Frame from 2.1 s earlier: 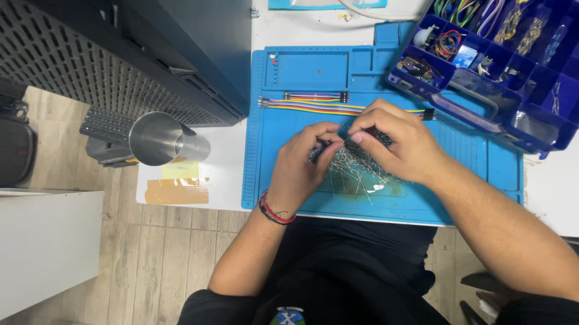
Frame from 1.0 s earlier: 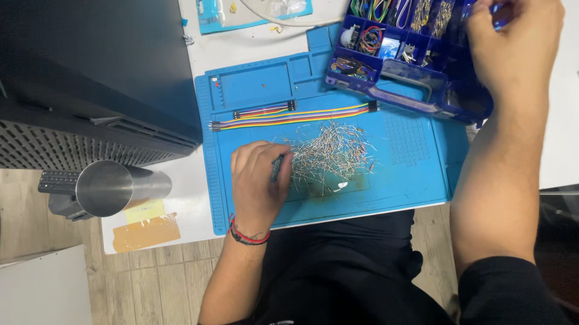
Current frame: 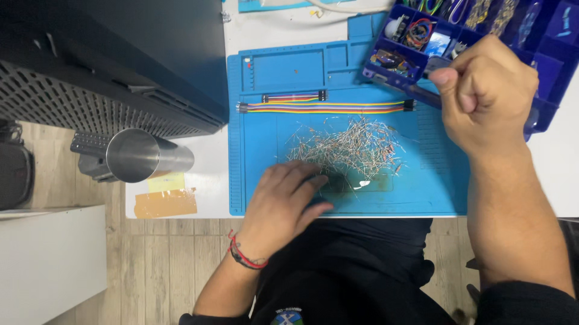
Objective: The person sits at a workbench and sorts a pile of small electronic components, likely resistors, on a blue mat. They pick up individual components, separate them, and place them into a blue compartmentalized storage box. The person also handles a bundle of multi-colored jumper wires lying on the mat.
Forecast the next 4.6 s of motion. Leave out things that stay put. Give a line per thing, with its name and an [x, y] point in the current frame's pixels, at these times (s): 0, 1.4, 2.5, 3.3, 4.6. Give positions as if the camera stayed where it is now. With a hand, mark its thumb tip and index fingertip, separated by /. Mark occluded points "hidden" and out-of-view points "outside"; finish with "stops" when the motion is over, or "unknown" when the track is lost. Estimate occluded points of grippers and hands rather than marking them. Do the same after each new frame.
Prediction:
small blue resistor: hidden [370, 108] [368, 129] [367, 119] [369, 118]
left hand: [333, 207]/[325, 178] [354, 143]/[364, 139] [369, 136]/[367, 114] [367, 129]/[363, 110] [367, 130]/[365, 120]
right hand: [440, 66]/[476, 107] [388, 101]/[368, 99] [375, 131]/[377, 97] [373, 114]/[370, 116] [372, 113]/[371, 116]

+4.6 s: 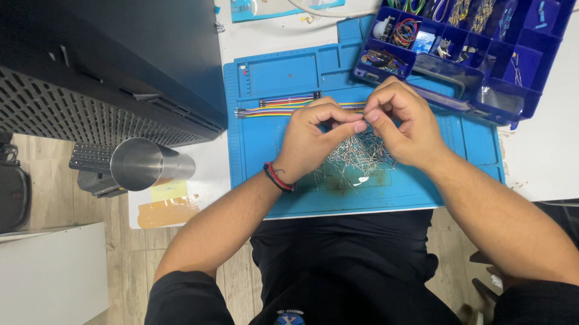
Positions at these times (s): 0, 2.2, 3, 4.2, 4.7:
left hand: [362, 127]/[361, 117] [344, 106]/[346, 111] [350, 142]/[353, 137] [370, 172]/[383, 151] [367, 168]/[371, 157]
right hand: [367, 111]/[366, 113] outside [401, 138]/[399, 129] [401, 150]/[395, 144] [392, 171]/[392, 166]

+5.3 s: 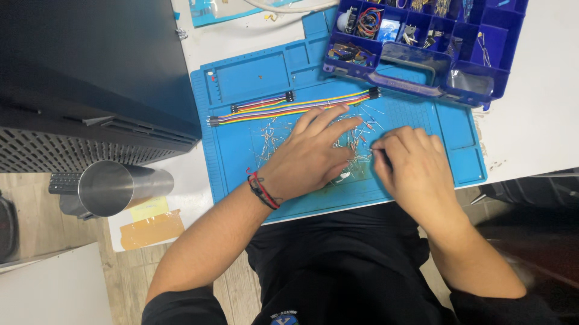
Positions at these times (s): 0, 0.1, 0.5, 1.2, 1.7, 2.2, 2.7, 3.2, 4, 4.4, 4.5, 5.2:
small blue resistor: [370, 150] [370, 150] [370, 150] [370, 141] [398, 125] outside hidden hidden hidden hidden hidden hidden
left hand: [344, 164]/[348, 156] [343, 164]/[348, 156] [344, 162]/[347, 155] [343, 163]/[346, 155] [346, 162]/[348, 154] [349, 157]/[351, 143] [316, 130]/[335, 117] [317, 129]/[334, 120] [351, 150]/[352, 138] [349, 145]/[350, 141] [350, 146]/[351, 142] [354, 152]/[356, 150]
right hand: [376, 153]/[379, 150] [379, 152]/[381, 149] [376, 157]/[375, 151] [378, 146]/[377, 140] [416, 127]/[409, 125] outside [411, 126]/[410, 113] [354, 163]/[353, 151] [357, 145]/[354, 143] [355, 145]/[358, 134] [356, 146]/[359, 139] [359, 151]/[363, 150]

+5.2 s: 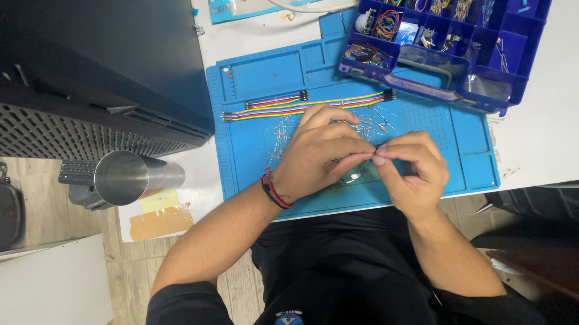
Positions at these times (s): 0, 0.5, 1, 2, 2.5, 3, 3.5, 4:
right hand: [374, 153]/[379, 152] [374, 151]/[379, 149] [373, 151]/[377, 152] [376, 151]/[378, 151] [371, 154]/[388, 138] [367, 151]/[377, 148] [372, 148]/[379, 151] [377, 147]/[382, 151]

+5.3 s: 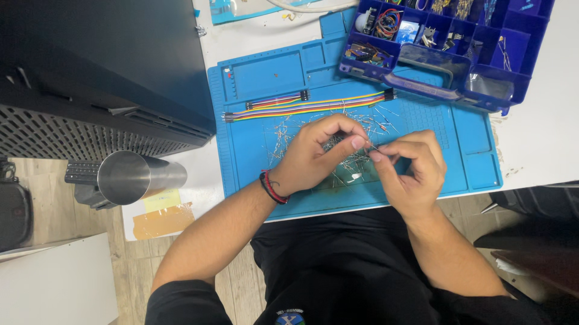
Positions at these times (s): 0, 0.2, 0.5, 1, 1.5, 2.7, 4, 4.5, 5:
small blue resistor: [373, 147] [373, 147] [384, 151] outside hidden hidden hidden hidden hidden
resistor with long wire leads: hidden hidden hidden hidden hidden [346, 114] [351, 117] [353, 120] [352, 124]
left hand: [363, 139]/[369, 136] [364, 139]/[369, 137] [352, 130]/[356, 125] [337, 113]/[339, 114] [334, 113]/[335, 113] [342, 128]/[342, 128] [349, 123]/[346, 117] [349, 124]/[344, 120] [350, 127]/[343, 125]
right hand: [374, 147]/[381, 148] [376, 148]/[380, 151] [385, 150]/[394, 153] outside outside [394, 75]/[393, 70] [351, 113]/[357, 114] [353, 115]/[356, 118] [353, 119]/[356, 122]

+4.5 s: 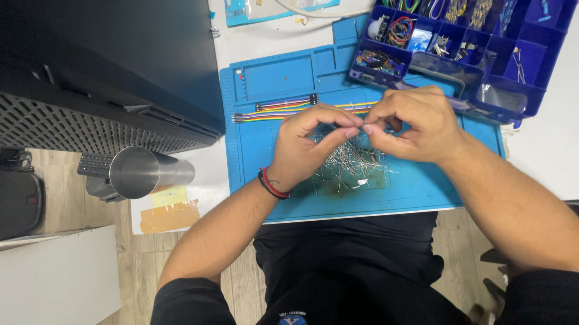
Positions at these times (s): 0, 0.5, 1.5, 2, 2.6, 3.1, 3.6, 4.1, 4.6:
resistor with long wire leads: [362, 126] [361, 130] [361, 126] [360, 127] [364, 128] [361, 121] [362, 124] [357, 126] [353, 115]
left hand: [358, 130]/[353, 125] [358, 133]/[352, 130] [358, 129]/[358, 122] [355, 128]/[355, 118] [351, 125]/[352, 122] [354, 126]/[355, 116] [357, 127]/[359, 120] [349, 121]/[353, 119] [341, 117]/[346, 107]

